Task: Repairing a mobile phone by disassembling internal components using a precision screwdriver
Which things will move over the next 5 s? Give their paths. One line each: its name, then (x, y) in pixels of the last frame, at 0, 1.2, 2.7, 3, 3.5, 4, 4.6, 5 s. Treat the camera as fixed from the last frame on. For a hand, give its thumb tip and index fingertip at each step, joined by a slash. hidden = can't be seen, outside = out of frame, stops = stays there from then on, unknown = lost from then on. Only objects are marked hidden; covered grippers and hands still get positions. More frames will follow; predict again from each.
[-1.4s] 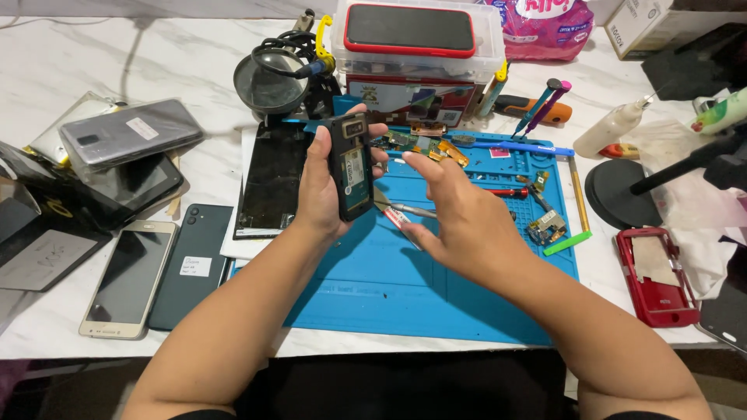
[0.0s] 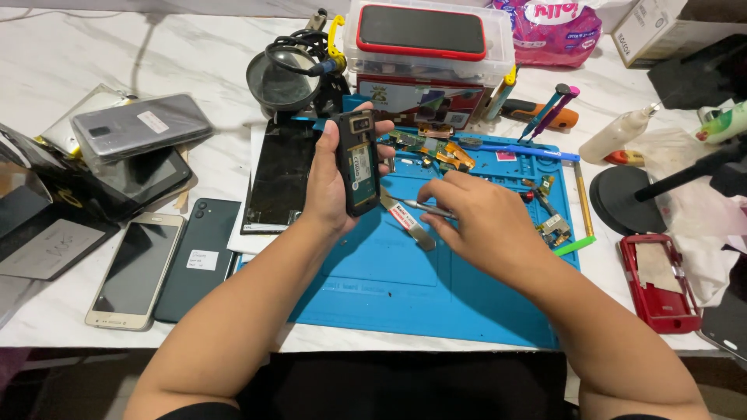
black phone with back cover removed: (358, 162) (373, 150) (367, 173) stops
silver precision screwdriver with black cap: (435, 210) (402, 224) (398, 223) (397, 222) (396, 224) (413, 227) stops
left hand: (329, 122)/(369, 104) (367, 147)/(375, 112) (353, 132)/(372, 127) (350, 130)/(369, 125) (351, 131)/(371, 123) (347, 129)/(371, 122) stops
right hand: (429, 217)/(424, 200) (405, 210)/(413, 238) (405, 217)/(417, 222) (413, 218)/(410, 203) (406, 223)/(404, 188) (409, 232)/(403, 197) (408, 226)/(407, 223) (409, 226)/(404, 224)

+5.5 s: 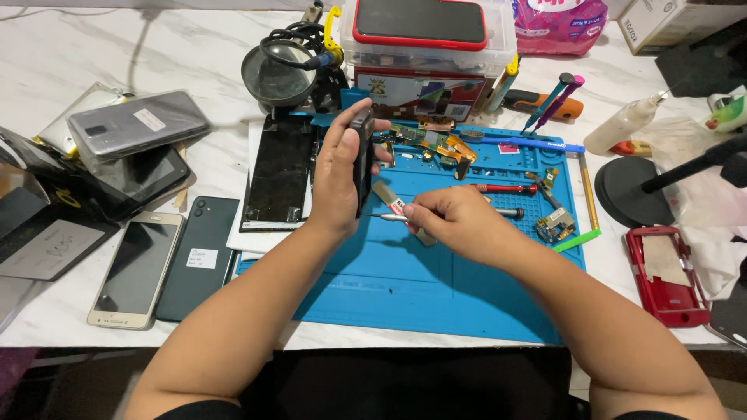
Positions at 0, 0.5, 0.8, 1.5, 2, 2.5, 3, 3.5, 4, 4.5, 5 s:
black phone with back cover removed: (364, 159) (356, 159) (362, 160) (362, 160) (362, 160) (373, 168) (384, 180) (388, 184) (389, 170) (390, 164) (395, 194)
silver precision screwdriver with black cap: (398, 217) (387, 216) (414, 223) (395, 218) (413, 223) (451, 178) (455, 174) (439, 167) (435, 172) (448, 175) (479, 169)
left hand: (350, 130)/(367, 102) (335, 119)/(359, 114) (343, 122)/(368, 109) (343, 121)/(367, 108) (344, 120)/(370, 109) (346, 122)/(399, 117) (364, 131)/(419, 130) (380, 147)/(421, 138) (386, 149)/(407, 122) (385, 145)/(406, 125) (381, 146)/(440, 150)
right hand: (408, 210)/(412, 235) (391, 221)/(400, 219) (405, 219)/(417, 219) (401, 217)/(402, 176) (393, 231)/(407, 153) (449, 176)/(446, 169) (450, 171)/(437, 163) (449, 177)/(435, 171) (451, 168)/(435, 200) (438, 180)/(447, 165) (464, 172)/(479, 165)

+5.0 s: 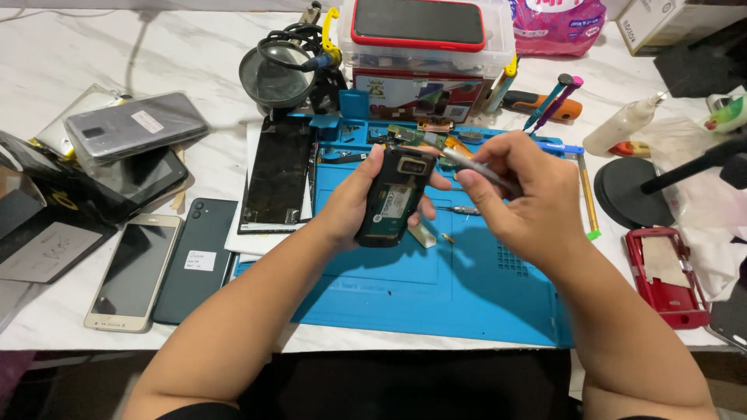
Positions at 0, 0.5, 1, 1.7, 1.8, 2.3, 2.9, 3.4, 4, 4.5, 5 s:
black phone with back cover removed: (394, 196) (396, 209) (396, 210) (387, 193) (387, 190) (391, 190) (392, 192) (398, 169) (399, 171) (394, 195) (393, 195)
silver precision screwdriver with black cap: (480, 170) (478, 163) (471, 162) (452, 213) (437, 205) stops
gray precision screwdriver with ringed neck: (468, 210) (468, 210) (468, 210) (468, 210) (461, 207) (444, 154) (439, 162) (448, 173) (466, 173) (470, 178) (457, 168)
left hand: (381, 148)/(439, 152) (376, 150)/(455, 167) (376, 151)/(455, 171) (357, 138)/(430, 138) (356, 137)/(428, 135) (373, 145)/(421, 136) (380, 148)/(424, 139) (389, 162)/(408, 126) (388, 163)/(409, 137) (385, 158)/(419, 141) (387, 156)/(420, 140)
right hand: (464, 173)/(479, 167) (473, 160)/(481, 160) (469, 161)/(476, 160) (483, 216)/(487, 203) (483, 216)/(486, 203) (465, 166)/(461, 154) (460, 175)/(449, 166) (469, 165)/(444, 177) (451, 170)/(459, 170) (444, 182)/(462, 181) (448, 174)/(466, 196)

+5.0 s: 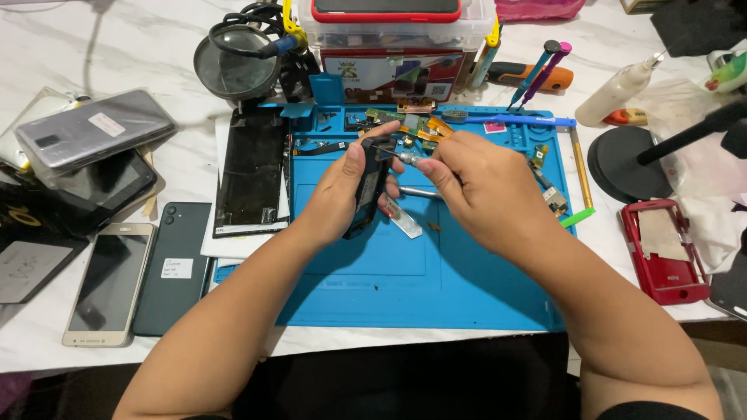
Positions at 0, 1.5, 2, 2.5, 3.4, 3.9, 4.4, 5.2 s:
black phone with back cover removed: (370, 186) (375, 178) (361, 162) (333, 152) (337, 156) (345, 159) (340, 157) (354, 166)
silver precision screwdriver with black cap: (418, 192) (418, 192) (418, 192) (393, 189) (439, 131) (457, 103) (444, 117) (410, 138)
gray precision screwdriver with ringed neck: (416, 161) (435, 161) (430, 155) (401, 222) (390, 302) stops
left hand: (357, 145)/(396, 123) (355, 161)/(401, 127) (339, 145)/(377, 113) (291, 108)/(348, 101) (296, 105)/(361, 109) (309, 119)/(370, 124) (297, 111)/(360, 106) (321, 117)/(385, 120)
right hand: (425, 159)/(447, 181) (451, 161)/(455, 173) (432, 150)/(436, 152) (420, 228)/(417, 209) (444, 137)/(443, 122) (476, 110)/(467, 96) (457, 121)/(452, 104) (441, 145)/(431, 139)

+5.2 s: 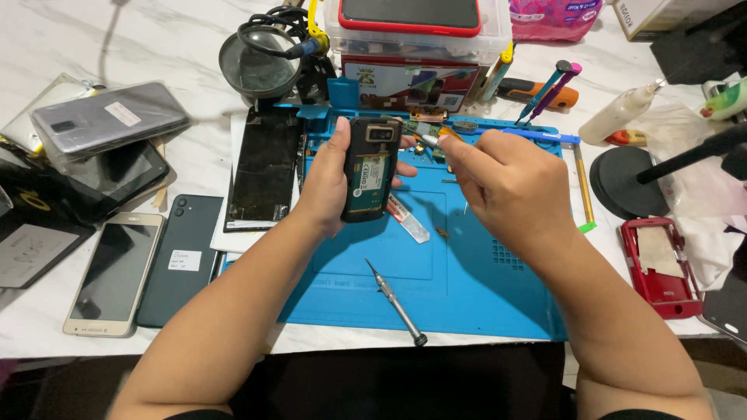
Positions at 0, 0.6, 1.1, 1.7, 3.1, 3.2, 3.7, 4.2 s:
black phone with back cover removed: (371, 168) (389, 145) (385, 190) (416, 262) (422, 260) (422, 258) (373, 230) (373, 230)
silver precision screwdriver with black cap: (434, 142) (438, 148) (448, 161) (479, 257) (458, 267) (453, 274) (463, 276) (474, 280)
left hand: (344, 119)/(403, 126) (370, 151)/(394, 116) (394, 143)/(418, 163) (442, 254)/(429, 240) (412, 287)/(428, 247) (414, 285)/(428, 245) (452, 287)/(463, 286) (451, 278)/(467, 286)
right hand: (457, 152)/(449, 146) (448, 142)/(445, 174) (463, 160)/(464, 163) (486, 268)/(519, 256) (456, 280)/(480, 270) (451, 287)/(471, 278) (456, 283)/(477, 284) (457, 293)/(489, 288)

